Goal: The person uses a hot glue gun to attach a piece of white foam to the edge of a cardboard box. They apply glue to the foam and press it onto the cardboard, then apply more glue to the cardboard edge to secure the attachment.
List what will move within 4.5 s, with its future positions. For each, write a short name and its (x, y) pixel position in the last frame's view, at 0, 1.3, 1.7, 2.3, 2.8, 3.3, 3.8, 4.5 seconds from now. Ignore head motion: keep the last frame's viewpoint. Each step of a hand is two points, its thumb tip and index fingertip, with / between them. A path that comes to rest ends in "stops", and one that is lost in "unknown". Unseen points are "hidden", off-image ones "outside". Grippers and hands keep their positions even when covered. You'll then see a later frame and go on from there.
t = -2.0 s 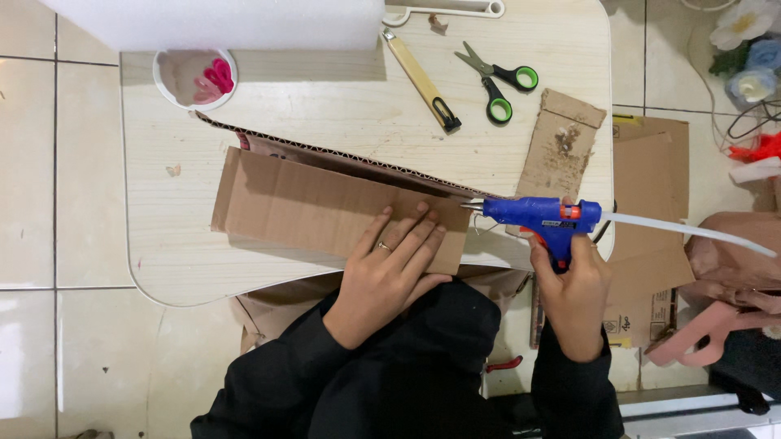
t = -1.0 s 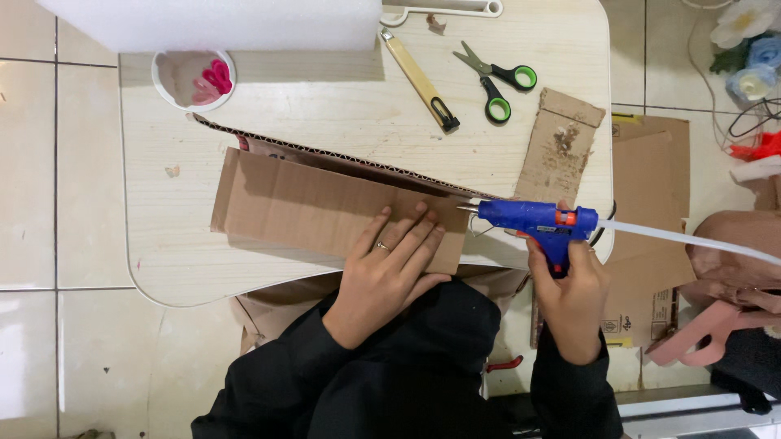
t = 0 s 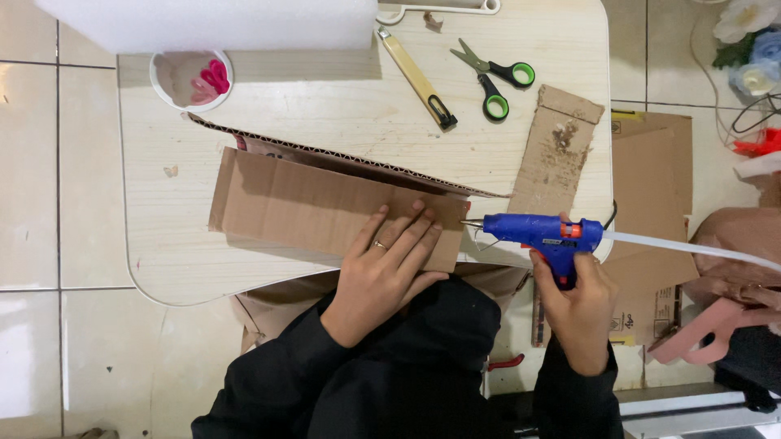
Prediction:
blue hot glue gun: (547, 235) (538, 236) (542, 238) (542, 241) (562, 254) (555, 275) (526, 264) (527, 267)
foam-filled brown cardboard box: (339, 204) (340, 204) (340, 203) (338, 204) (339, 205) (338, 205) (338, 205) (345, 187)
right hand: (534, 256)/(562, 220) (530, 256)/(563, 216) (538, 262)/(565, 219) (538, 264)/(568, 219) (543, 274)/(574, 236) (549, 286)/(562, 256) (534, 283)/(545, 243) (538, 282)/(547, 249)

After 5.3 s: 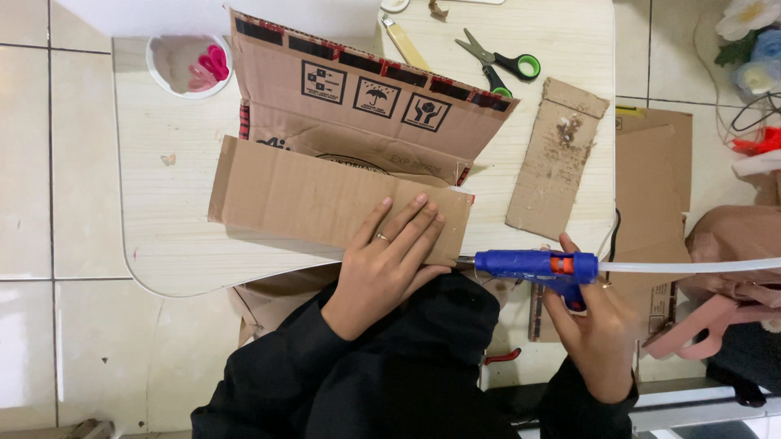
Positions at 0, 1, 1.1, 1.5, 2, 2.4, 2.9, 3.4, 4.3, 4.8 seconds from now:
blue hot glue gun: (541, 268) (556, 269) (563, 264) (549, 245) (545, 242) (546, 242) (549, 232) (552, 221) (554, 202) (549, 216)
right hand: (552, 283)/(567, 243) (555, 277)/(576, 248) (552, 272)/(581, 243) (549, 260)/(569, 222) (552, 263)/(568, 221) (560, 260)/(573, 220) (570, 247)/(577, 226) (567, 227)/(579, 193) (558, 220)/(570, 202) (560, 234)/(567, 197)

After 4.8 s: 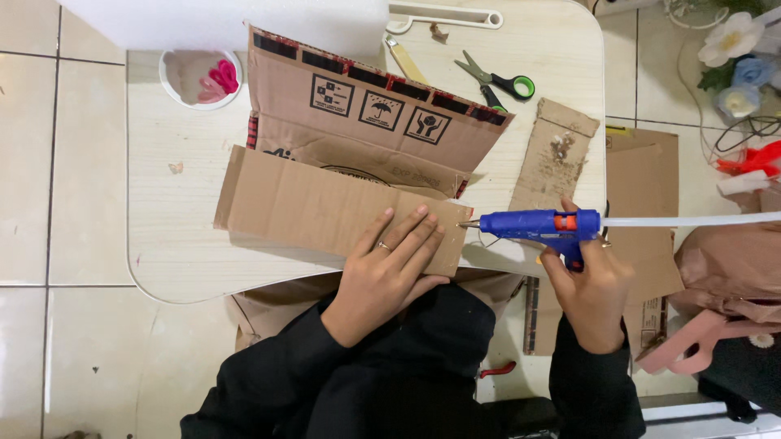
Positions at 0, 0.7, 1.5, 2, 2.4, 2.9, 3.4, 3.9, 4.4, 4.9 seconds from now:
blue hot glue gun: (544, 228) (540, 245) (574, 210) (579, 215) stops
foam-filled brown cardboard box: (351, 188) (351, 187) (353, 187) (356, 189) (355, 190) (351, 188) (350, 204) stops
left hand: (454, 280)/(442, 232) (455, 275)/(442, 229) (455, 277)/(443, 230) (459, 280)/(447, 232) (458, 278)/(444, 231) (439, 269)/(441, 231) (444, 271)/(443, 238) (417, 274)/(408, 270) (421, 271)/(399, 265) (433, 276)/(452, 267)
right hand: (555, 246)/(561, 210) (556, 252)/(572, 220) (556, 214)/(580, 205) (561, 227)/(596, 198) (584, 268)/(594, 274) (480, 164)/(484, 163) (479, 218)/(479, 208) (486, 242)/(454, 219) (455, 247)/(451, 223) (449, 246)/(448, 217)

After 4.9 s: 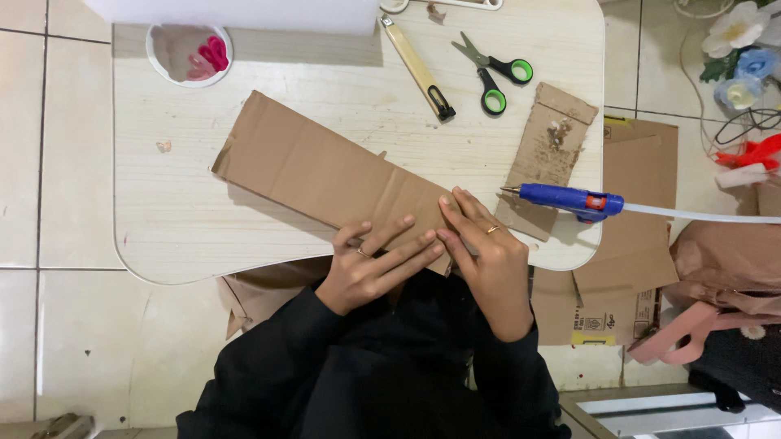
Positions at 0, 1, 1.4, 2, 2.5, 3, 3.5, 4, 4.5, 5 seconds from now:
foam-filled brown cardboard box: (338, 182) (344, 185) (336, 193) (428, 249) (411, 236) (402, 242) (382, 245) (386, 244) (377, 251) (376, 261)
left hand: (423, 258)/(442, 250) (432, 271)/(442, 258) (434, 285)/(443, 267) (402, 313)/(441, 269) (465, 377)/(416, 250) (459, 374)/(403, 240) (412, 387)/(362, 247) (413, 356)/(366, 229) (442, 345)/(361, 265) (397, 352)/(362, 276)
right hand: (439, 229)/(439, 199) (437, 229)/(448, 205) (471, 258)/(466, 204) (551, 316)/(491, 248) (494, 288)/(470, 228) (504, 282)/(451, 247) (465, 291)/(441, 242) (459, 326)/(446, 242) (427, 329)/(432, 256) (481, 341)/(421, 271)

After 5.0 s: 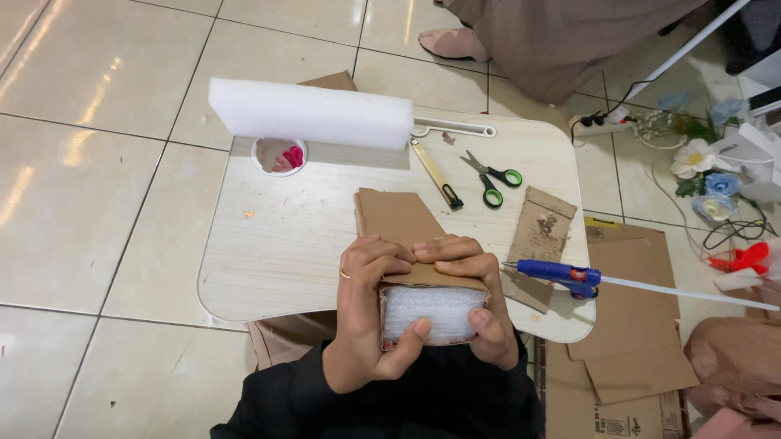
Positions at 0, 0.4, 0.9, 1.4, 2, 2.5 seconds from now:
left hand: (425, 318)/(406, 272) (418, 325)/(407, 280) (417, 336)/(409, 295) (422, 363)/(408, 295) (383, 371)/(410, 283) (409, 346)/(398, 252)
right hand: (476, 312)/(441, 273) (471, 322)/(443, 280) (476, 327)/(436, 291) stops

